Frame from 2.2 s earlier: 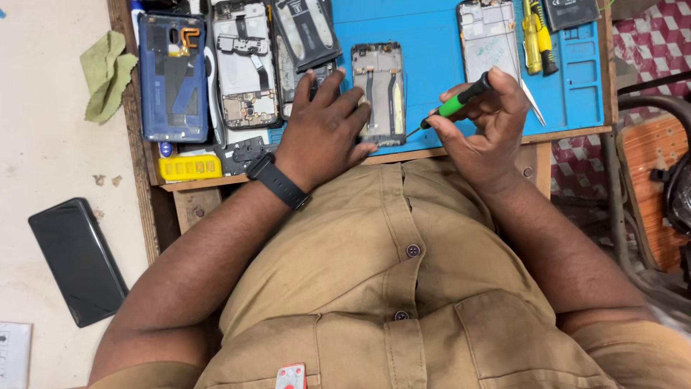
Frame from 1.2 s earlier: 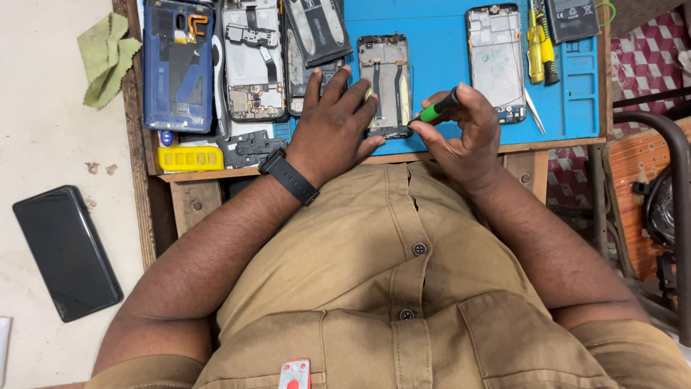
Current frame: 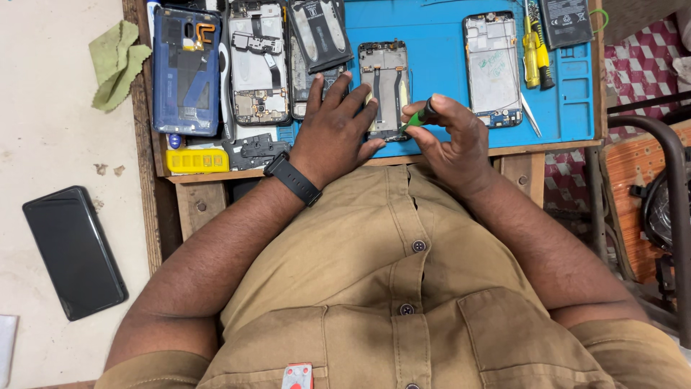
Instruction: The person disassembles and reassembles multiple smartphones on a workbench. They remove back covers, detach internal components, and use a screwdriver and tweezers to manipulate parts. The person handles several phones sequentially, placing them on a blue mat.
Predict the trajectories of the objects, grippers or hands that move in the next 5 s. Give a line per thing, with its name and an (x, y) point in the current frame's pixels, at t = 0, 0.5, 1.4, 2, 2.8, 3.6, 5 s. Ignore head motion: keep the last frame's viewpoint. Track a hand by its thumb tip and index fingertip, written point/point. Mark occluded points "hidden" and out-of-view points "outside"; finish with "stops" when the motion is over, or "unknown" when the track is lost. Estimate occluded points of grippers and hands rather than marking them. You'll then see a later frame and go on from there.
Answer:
left hand: (382, 146)/(373, 104) (412, 134)/(419, 108) (414, 136)/(419, 114) (416, 136)/(405, 114) (421, 136)/(419, 108) (413, 136)/(411, 117) (418, 140)/(415, 101)
right hand: (407, 130)/(434, 99) (412, 127)/(433, 97) (418, 126)/(429, 102) (405, 136)/(420, 110) (409, 125)/(427, 104) stops

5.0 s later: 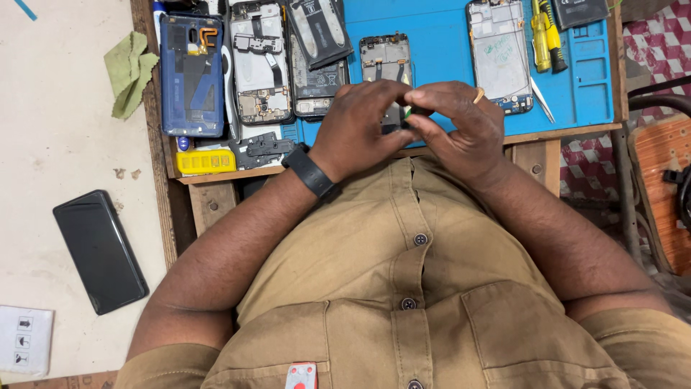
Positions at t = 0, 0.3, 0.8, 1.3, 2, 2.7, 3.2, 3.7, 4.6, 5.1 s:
left hand: (415, 133)/(410, 93) (398, 122)/(392, 102) (403, 129)/(404, 110) (401, 130)/(408, 114) (408, 135)/(400, 119) (375, 144)/(380, 112) (375, 143)/(374, 122) (376, 139)/(374, 119) stops
right hand: (406, 117)/(415, 95) (416, 110)/(430, 85) (411, 114)/(423, 89) (400, 124)/(429, 94) (406, 119)/(417, 101) (416, 115)/(428, 98) (420, 107)/(427, 89) (412, 103)/(423, 86) (416, 105)/(420, 92) (408, 113)/(426, 88)

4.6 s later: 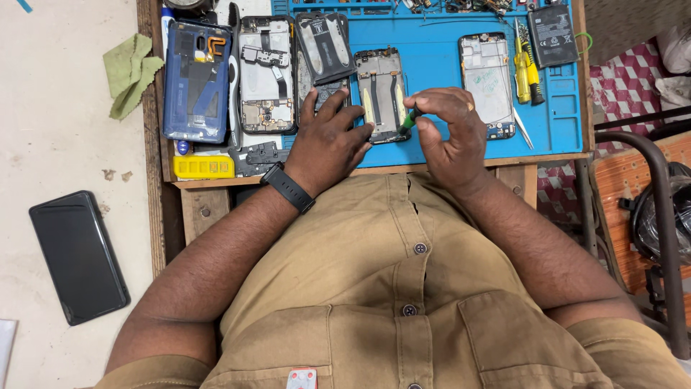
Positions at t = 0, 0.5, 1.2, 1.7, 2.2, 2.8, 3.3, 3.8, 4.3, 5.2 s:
green and black screwdriver: (409, 121) (414, 120) (412, 121) (416, 119) (420, 114) (423, 114) (424, 119) (419, 120) (415, 119) (412, 119)
right hand: (417, 119)/(424, 107) (408, 126)/(429, 104) (419, 125)/(429, 107) (410, 126)/(433, 105) (409, 123)/(435, 95) (421, 120)/(447, 94) (418, 122)/(442, 99) (413, 116)/(432, 103) (420, 115)/(431, 102) (418, 121)/(426, 106)

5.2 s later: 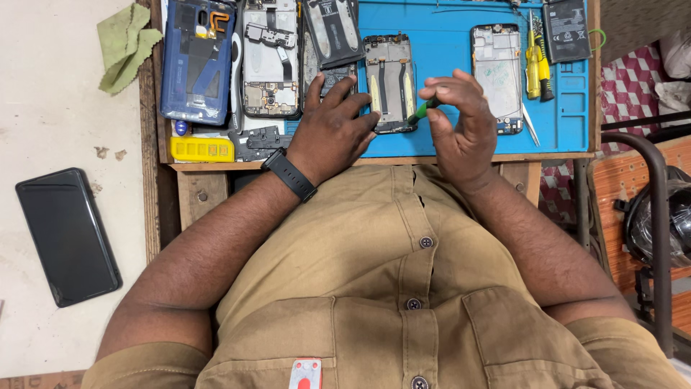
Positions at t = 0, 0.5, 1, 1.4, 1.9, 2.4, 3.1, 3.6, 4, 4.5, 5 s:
green and black screwdriver: (422, 110) (425, 110) (426, 112) (424, 111) (426, 111) (428, 109) (427, 106) (416, 108) (413, 109) (408, 119) (411, 117)
right hand: (428, 112)/(439, 97) (439, 113)/(445, 98) (425, 116)/(443, 100) (422, 117)/(438, 101) (417, 122)/(440, 98) (418, 115)/(441, 96) (422, 114)/(442, 92) (412, 113)/(433, 90) (408, 114)/(427, 92) (398, 125)/(420, 107) (400, 118)/(428, 99)

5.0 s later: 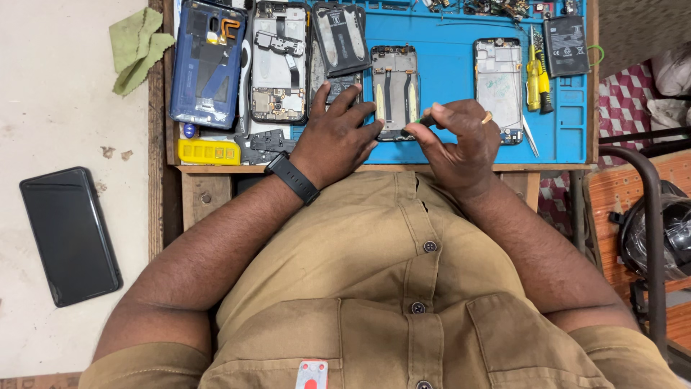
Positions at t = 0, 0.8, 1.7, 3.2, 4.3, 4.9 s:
green and black screwdriver: (418, 124) (406, 134) (421, 120) (418, 122) stops
right hand: (406, 125)/(436, 107) (404, 140)/(418, 126) (414, 126)/(439, 104) (412, 130)/(436, 107) (414, 120)/(430, 110) (415, 119)/(434, 102)

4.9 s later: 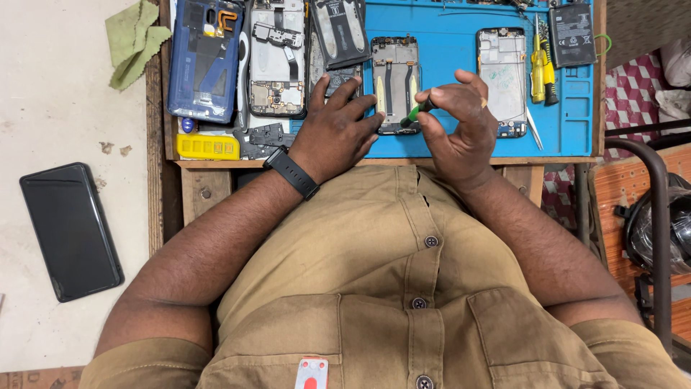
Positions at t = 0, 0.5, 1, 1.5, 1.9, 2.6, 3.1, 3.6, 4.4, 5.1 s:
green and black screwdriver: (415, 113) (417, 113) (419, 113) (423, 113) (425, 112) (419, 113) (418, 112) (417, 113) (486, 86) (487, 97)
left hand: (374, 139)/(379, 119) (374, 139)/(380, 118) (374, 139)/(380, 118) (374, 139)/(379, 119) (374, 138)/(379, 118) (373, 140)/(378, 118) (373, 138)/(378, 118) (373, 139)/(378, 119) (376, 143)/(384, 118) (397, 151)/(391, 138)
right hand: (416, 113)/(435, 97) (425, 115)/(439, 99) (418, 116)/(439, 96) (414, 113)/(439, 92) (418, 109)/(441, 90) (413, 118)/(436, 97) (412, 117)/(432, 98) (417, 112)/(432, 97) (499, 77)/(535, 52) (496, 87)/(526, 68)

